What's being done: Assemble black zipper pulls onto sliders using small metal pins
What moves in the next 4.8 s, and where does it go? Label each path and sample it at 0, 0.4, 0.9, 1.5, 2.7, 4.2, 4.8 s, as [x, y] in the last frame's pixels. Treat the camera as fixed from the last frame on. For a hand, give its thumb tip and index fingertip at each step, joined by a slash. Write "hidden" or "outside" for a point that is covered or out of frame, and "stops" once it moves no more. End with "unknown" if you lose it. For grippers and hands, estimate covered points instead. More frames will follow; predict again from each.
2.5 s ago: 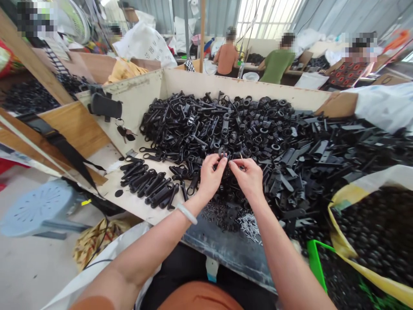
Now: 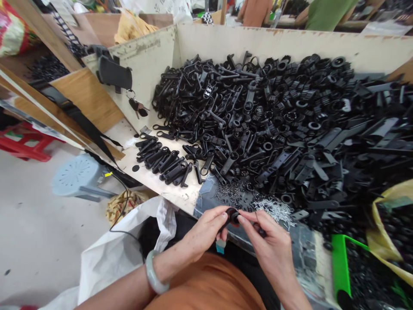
black plastic pull with ring end: [228, 218] [228, 219] [231, 228] [224, 223] [216, 221] [214, 202] [220, 209]
thin metal pick tool with dark handle: [258, 228] [259, 233] [260, 237] hidden [255, 238] [247, 214] [246, 217]
left hand: [233, 213]/[240, 222] [237, 222]/[242, 221] [237, 230]/[246, 223] [232, 232]/[228, 228] [225, 228]/[222, 225] [226, 203]/[221, 208] [227, 212]/[224, 220]
right hand: [243, 218]/[237, 216] [242, 219]/[237, 216] [243, 227]/[244, 209] [234, 217]/[227, 209] [240, 231]/[233, 214] [235, 205]/[231, 209] [231, 210]/[229, 215]

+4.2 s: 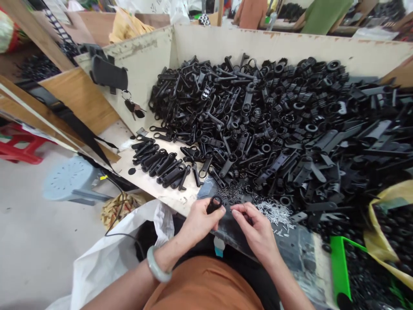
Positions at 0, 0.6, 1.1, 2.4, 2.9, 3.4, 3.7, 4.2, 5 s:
black plastic pull with ring end: [214, 206] [219, 213] [218, 215] [206, 202] [210, 206] [216, 210] [217, 213] [218, 215] [223, 223]
thin metal pick tool with dark handle: [247, 218] [246, 221] [248, 213] hidden hidden hidden [257, 229] [253, 230] [261, 240]
left hand: [226, 207]/[220, 212] [227, 216]/[224, 225] [228, 217]/[227, 222] [222, 208]/[215, 210] unknown

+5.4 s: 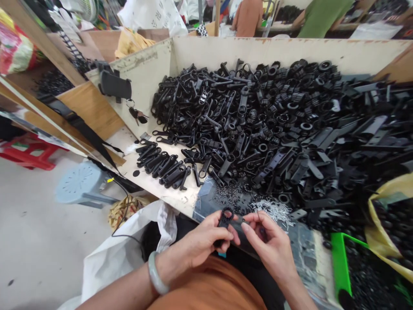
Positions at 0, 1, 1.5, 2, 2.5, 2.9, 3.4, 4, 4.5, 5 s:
black plastic pull with ring end: [224, 224] [225, 220] [221, 215] [222, 215] [223, 216] [221, 216] [215, 212] [219, 207] [236, 216] [219, 199]
thin metal pick tool with dark handle: [261, 230] [245, 235] [238, 227] [230, 222] [230, 223] [228, 222] [229, 228] [282, 187] [264, 226] hidden
left hand: [236, 238]/[238, 224] [234, 225]/[231, 228] [227, 217]/[228, 223] [227, 217]/[229, 222] [228, 217]/[229, 222] [227, 218]/[226, 225] [220, 215]/[219, 211] [230, 206]/[225, 198] [254, 233]/[248, 216] [233, 199]/[225, 191]
right hand: [244, 223]/[243, 223] [236, 226]/[229, 226] [244, 233]/[232, 222] [240, 228]/[229, 222] [240, 230]/[229, 231] [239, 232]/[228, 232] [239, 236]/[232, 239] [283, 189]/[280, 186] [249, 221]/[242, 226] [237, 215]/[235, 203]

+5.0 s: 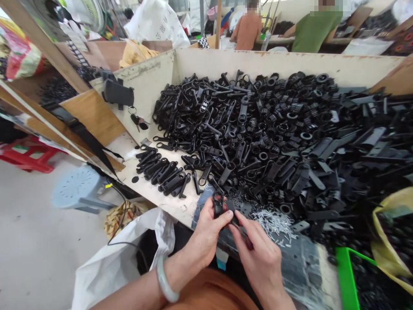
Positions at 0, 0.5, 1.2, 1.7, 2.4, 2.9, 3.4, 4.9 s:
black plastic pull with ring end: [219, 209] [226, 214] [229, 212] [232, 216] [228, 227] [227, 236] [226, 238] hidden
black plastic pull with ring end: [196, 183] [196, 183] [196, 183] [196, 183] [196, 183] [196, 183] [196, 183] [213, 219]
thin metal pick tool with dark handle: hidden hidden hidden hidden [247, 227] [244, 236] [244, 244] [264, 236]
round black plastic insert: [218, 207] [225, 206] [228, 201] [234, 211] [235, 222] [232, 230] [230, 234] hidden
left hand: [234, 211]/[226, 201] [230, 210]/[233, 206] [237, 212]/[238, 207] [240, 222]/[244, 220] [230, 234]/[228, 235] [234, 255]/[241, 221] [238, 259]/[238, 221] [221, 209]/[222, 211]
right hand: [238, 228]/[236, 214] [235, 234]/[231, 219] [236, 236]/[231, 221] [236, 222]/[235, 216] [225, 228]/[227, 226] [224, 239]/[225, 241] [223, 243]/[225, 248] [247, 225]/[240, 225]

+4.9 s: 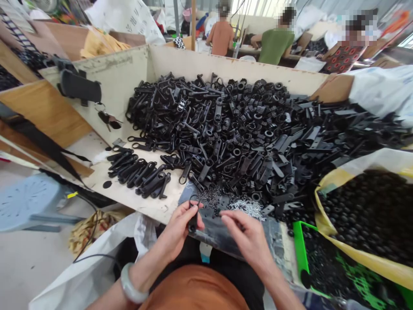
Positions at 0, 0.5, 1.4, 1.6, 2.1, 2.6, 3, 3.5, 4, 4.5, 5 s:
black plastic pull with ring end: [193, 215] [198, 219] [203, 226] [209, 225] [207, 230] [214, 223] [211, 222] [200, 224] [199, 227] [203, 229] [180, 208]
thin metal pick tool with dark handle: [237, 223] [240, 202] [241, 220] [242, 221] [239, 226] [240, 239] [232, 225] [224, 218] [220, 227] [222, 230] [242, 217]
left hand: [200, 204]/[201, 206] [210, 212]/[208, 207] [211, 210]/[211, 215] [214, 215]/[222, 223] [214, 225]/[223, 223] [219, 225]/[224, 228] [207, 229]/[215, 224] [209, 232]/[205, 227] [207, 238]/[206, 232] [214, 237]/[214, 236] [186, 210]/[184, 213]
right hand: [223, 215]/[218, 216] [225, 204]/[224, 206] [226, 218]/[219, 211] [223, 219]/[219, 213] [220, 221]/[218, 217] [221, 227]/[221, 214] [218, 223]/[214, 212] [209, 218]/[203, 211] [206, 224]/[200, 214] [210, 225]/[199, 218] [227, 213]/[223, 211]

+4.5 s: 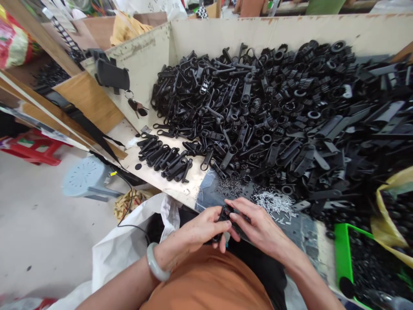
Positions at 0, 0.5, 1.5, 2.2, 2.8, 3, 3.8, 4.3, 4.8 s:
black plastic pull with ring end: [225, 214] [201, 192] [202, 197] [211, 201] [219, 209] [222, 212] [224, 208] stops
thin metal pick tool with dark handle: [245, 218] [269, 208] [244, 202] [249, 208] [257, 220] [261, 217] [247, 225] [243, 223] [237, 224]
left hand: [237, 223]/[236, 223] [207, 194]/[205, 197] [219, 195]/[213, 201] [228, 202]/[223, 205] [236, 207]/[224, 213] [236, 217]/[232, 215] [230, 222]/[228, 216] [232, 214]/[230, 217] [232, 207]/[231, 215]
right hand: [233, 212]/[220, 204] [251, 202]/[246, 199] [229, 196]/[227, 199] [230, 204]/[227, 204] [237, 210]/[234, 207] [241, 210]/[238, 208] [235, 213]/[228, 209] stops

